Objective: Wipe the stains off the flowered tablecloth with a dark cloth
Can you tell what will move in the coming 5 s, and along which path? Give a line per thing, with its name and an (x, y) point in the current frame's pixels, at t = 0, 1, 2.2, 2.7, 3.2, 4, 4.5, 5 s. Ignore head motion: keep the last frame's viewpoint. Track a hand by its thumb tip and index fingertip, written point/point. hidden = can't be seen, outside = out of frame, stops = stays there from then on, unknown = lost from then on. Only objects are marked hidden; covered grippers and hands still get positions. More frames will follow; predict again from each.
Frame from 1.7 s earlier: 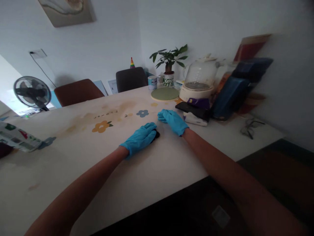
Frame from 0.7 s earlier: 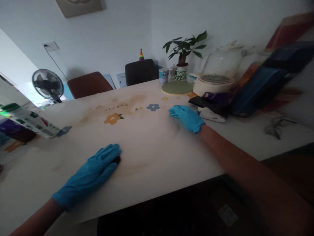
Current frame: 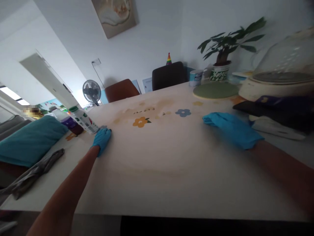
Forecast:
small dark cloth: (110, 130) (150, 119) (144, 117) (139, 116) (135, 114) (177, 112) (184, 114) (182, 139)
left hand: (109, 131)/(110, 133) (148, 115)/(147, 117) (143, 117)/(143, 119) (109, 121)/(109, 124) (134, 115)/(134, 118) (176, 111)/(176, 114) (182, 111)/(183, 114) (180, 142)/(182, 135)
right hand: (211, 123)/(203, 123) (209, 123)/(201, 123) (214, 126)/(204, 123) (217, 128)/(206, 123) (215, 124)/(206, 121) unknown

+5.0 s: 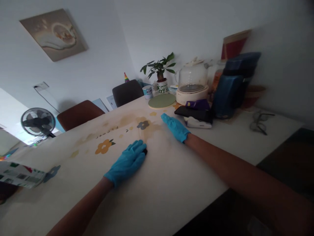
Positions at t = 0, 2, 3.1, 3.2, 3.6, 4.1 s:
small dark cloth: (145, 151) (136, 135) (116, 125) (116, 125) (122, 134) (137, 166)
left hand: (143, 155)/(145, 146) (135, 136)/(136, 133) (117, 128)/(115, 126) (116, 127)/(116, 126) (120, 136)/(120, 131) (132, 169)/(137, 157)

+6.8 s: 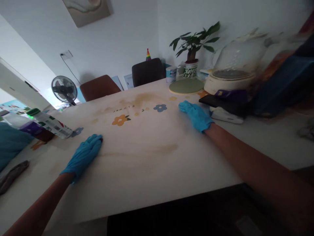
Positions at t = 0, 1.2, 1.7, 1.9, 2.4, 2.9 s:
small dark cloth: (102, 140) (171, 124) (184, 144) (173, 154) (119, 149) (66, 154)
left hand: (97, 144)/(100, 137) (169, 126)/(173, 123) (181, 146)/(187, 143) (170, 157)/(176, 152) (115, 153)/(119, 144) (63, 156)/(67, 152)

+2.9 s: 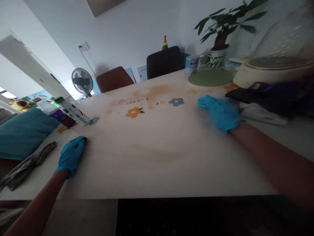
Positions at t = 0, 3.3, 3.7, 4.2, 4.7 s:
small dark cloth: (85, 140) (164, 96) hidden hidden hidden
left hand: (83, 141)/(86, 138) (165, 95)/(164, 97) (186, 96)/(185, 95) (155, 97)/(156, 97) (112, 107)/(110, 106)
right hand: (205, 102)/(197, 100) (203, 103)/(195, 102) (202, 102)/(195, 102) (204, 104)/(196, 103) (208, 109)/(198, 103)

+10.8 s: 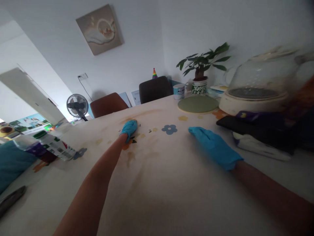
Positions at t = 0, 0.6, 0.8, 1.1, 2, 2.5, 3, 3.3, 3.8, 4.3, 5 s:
small dark cloth: (137, 125) hidden hidden hidden (116, 139) hidden hidden hidden (103, 144) (147, 154) (182, 142)
left hand: (135, 122)/(137, 125) (172, 126)/(173, 124) (177, 122)/(176, 122) (149, 119)/(150, 118) (114, 137)/(117, 137) (169, 140)/(171, 135) (151, 130)/(153, 130) (113, 135)/(115, 132) (101, 144)/(105, 143) (148, 159)/(148, 149) (183, 144)/(183, 138)

